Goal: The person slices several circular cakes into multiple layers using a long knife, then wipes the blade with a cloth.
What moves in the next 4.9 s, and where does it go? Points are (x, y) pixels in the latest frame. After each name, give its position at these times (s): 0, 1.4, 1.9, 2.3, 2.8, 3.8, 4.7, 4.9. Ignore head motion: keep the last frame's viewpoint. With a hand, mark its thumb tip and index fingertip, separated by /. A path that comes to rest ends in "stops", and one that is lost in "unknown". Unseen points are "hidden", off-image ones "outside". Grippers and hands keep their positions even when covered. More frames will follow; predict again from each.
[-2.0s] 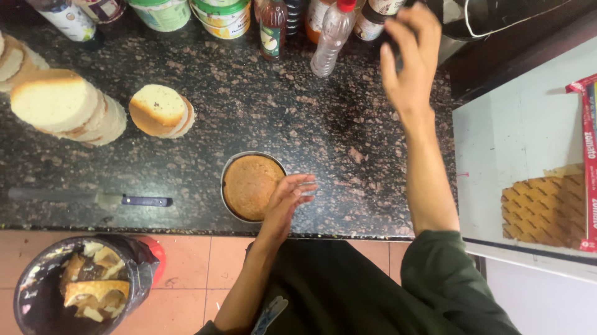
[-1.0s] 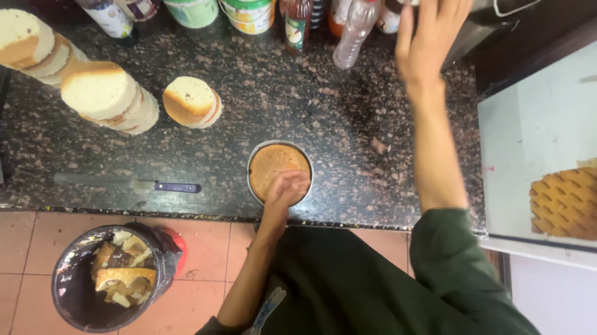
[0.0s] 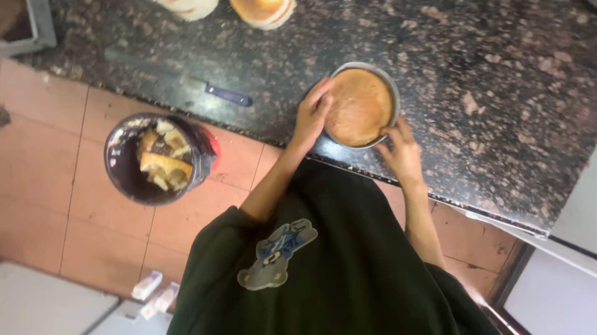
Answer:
round metal cake tin: (360, 105) (370, 92) (370, 60) (367, 62) (368, 63) (359, 57) (382, 58) (377, 59)
whole golden round cake: (358, 106) (371, 92) (381, 58) (378, 62) (375, 71) (371, 59) (393, 72) (388, 70)
long purple-handled knife: (180, 79) (446, 101) (429, 117) (408, 120) (379, 160) (377, 146) (380, 148) (373, 160)
left hand: (324, 96)/(324, 81) (344, 72)/(343, 54) (358, 52)/(365, 28) (353, 64)/(359, 42) (343, 82)/(337, 62) (348, 71)/(320, 26) (375, 76)/(356, 30) (359, 75)/(340, 40)
right hand: (374, 144)/(381, 128) (431, 159)/(450, 129) (443, 175)/(450, 173) (415, 167)/(424, 175) (396, 185)/(395, 201) (388, 176)/(385, 190) (387, 174)/(387, 190) (390, 178)/(388, 196)

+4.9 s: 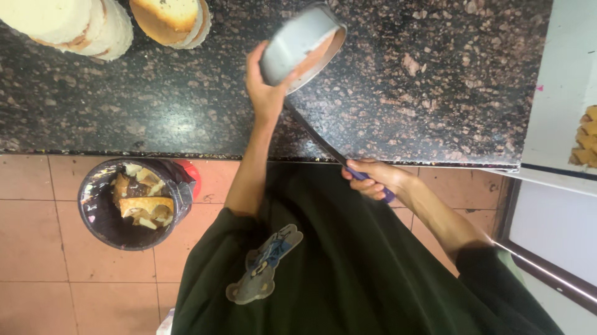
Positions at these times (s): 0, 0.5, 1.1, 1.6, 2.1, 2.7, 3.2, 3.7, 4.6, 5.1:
round metal cake tin: (302, 48) (319, 73) (334, 100) (335, 105) (336, 107) (341, 107) (277, 99) (213, 94) stops
whole golden round cake: (314, 58) hidden hidden hidden hidden hidden (333, 117) (335, 112) (322, 131) (322, 138)
long purple-handled knife: (328, 149) (419, 66) (412, 51) stops
brown baking paper liner: hidden hidden hidden hidden hidden hidden (334, 118) (335, 113) (325, 134) (325, 139)
left hand: (291, 69)/(260, 40) (314, 104)/(307, 87) (302, 106)/(294, 90) (304, 102)/(299, 89) (306, 103)/(299, 90) (308, 108)/(302, 92) (267, 122)/(263, 110) (284, 117)/(275, 103) (295, 103)/(326, 99) (297, 107)/(323, 106)
right hand: (351, 160)/(354, 178) (415, 118)/(426, 116) (369, 98)/(366, 93) (365, 113)/(369, 99) (365, 118)/(377, 103) (367, 118)/(386, 96) (363, 103)/(382, 72) (366, 115)/(375, 97) (345, 107)/(346, 97) (342, 105)/(345, 104)

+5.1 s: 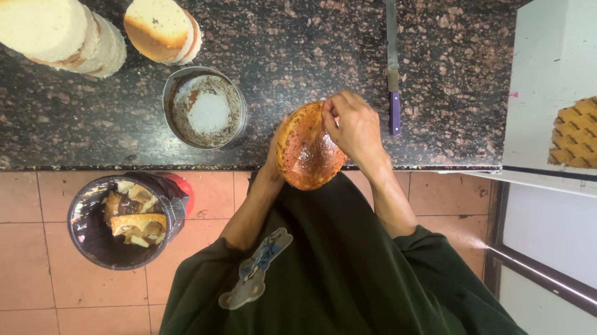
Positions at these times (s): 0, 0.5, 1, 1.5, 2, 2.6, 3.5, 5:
whole golden round cake: (312, 146) (305, 133) (282, 109) (306, 45) stops
brown baking paper liner: (313, 146) (309, 136) (376, 128) (359, 139) (343, 128) (277, 157) hidden hidden
left hand: (285, 116)/(310, 115) (287, 117)/(306, 112) (258, 98)/(269, 84) (324, 59)/(318, 28) (340, 124)/(343, 111) (274, 168)/(269, 150) (139, 230)/(140, 223) (223, 215)/(227, 211)
right hand: (328, 112)/(330, 111) (336, 130)/(338, 127) (399, 123)/(402, 119) (382, 129)/(381, 125) (352, 124)/(353, 118) (273, 157)/(265, 150) (199, 154)/(202, 134) (255, 192)/(255, 192)

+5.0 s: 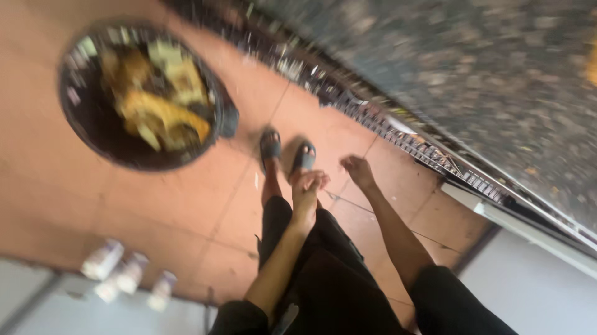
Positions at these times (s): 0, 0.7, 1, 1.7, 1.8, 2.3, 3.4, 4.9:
whole golden round cake: (591, 67) (591, 67) (591, 67) outside outside stops
long purple-handled knife: outside outside outside outside outside outside (356, 149) outside
left hand: (320, 177)/(323, 174) outside outside outside outside (565, 155)/(562, 145) (387, 180)/(402, 184) (491, 168)/(489, 160)
right hand: (342, 161)/(340, 160) outside outside outside outside outside (408, 220)/(415, 191) (590, 193)/outside

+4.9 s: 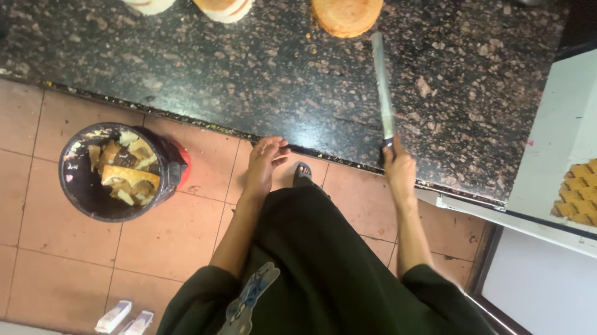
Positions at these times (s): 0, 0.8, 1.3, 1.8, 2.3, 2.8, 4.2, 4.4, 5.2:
whole golden round cake: (347, 12) (347, 12) (347, 12) (347, 12) (347, 12) (347, 12) (384, 75) (418, 117) (492, 154)
long purple-handled knife: (383, 95) (332, 61) (305, 70) (122, 155) (230, 140) (390, 76) (481, 104) (497, 125) (556, 170)
left hand: (275, 145)/(279, 140) (247, 150)/(253, 144) (228, 156)/(234, 150) (176, 157)/(192, 154) (69, 131)/(73, 129) (274, 82)/(307, 102) (372, 47)/(371, 35) (408, 114)/(399, 90) (477, 162)/(462, 140)
right hand: (386, 147)/(394, 134) (358, 111)/(358, 87) (320, 123)/(326, 107) (186, 181)/(179, 162) (284, 187)/(280, 164) (377, 139)/(375, 128) (420, 152)/(432, 148) (444, 167)/(455, 162) (507, 189)/(516, 182)

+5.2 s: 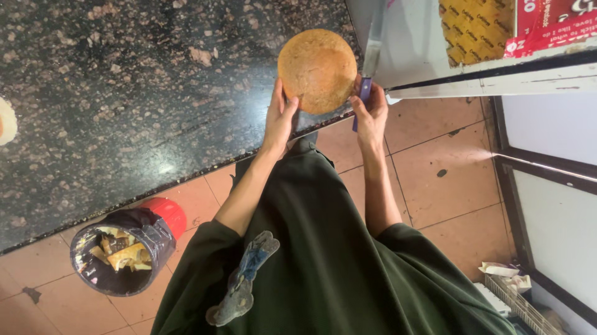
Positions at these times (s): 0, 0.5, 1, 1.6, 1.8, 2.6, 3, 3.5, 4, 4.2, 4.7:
long purple-handled knife: (372, 51) (371, 23) (146, 72) (184, 72) (231, 81) (304, 88) (306, 88) (330, 87) (336, 87) (332, 89) (308, 88)
short stack of sliced cake layers: outside outside outside (102, 99) (187, 104) (254, 109) stops
left hand: (296, 99)/(281, 79) (246, 105)/(247, 94) outside (72, 94)/(70, 82) (160, 99)/(155, 84) (232, 101)/(228, 86) (233, 99)/(230, 85) (289, 53)/(284, 30) (304, 52)/(299, 35) (270, 51)/(267, 31) (235, 106)/(230, 89)
right hand: (353, 98)/(361, 81) (334, 106)/(345, 92) (192, 145)/(191, 138) (200, 144)/(202, 135) (230, 138)/(233, 128) (286, 141)/(286, 129) (291, 139)/(289, 121) (307, 125)/(307, 112) (312, 124)/(312, 112) (308, 128)/(307, 116) (285, 131)/(287, 121)

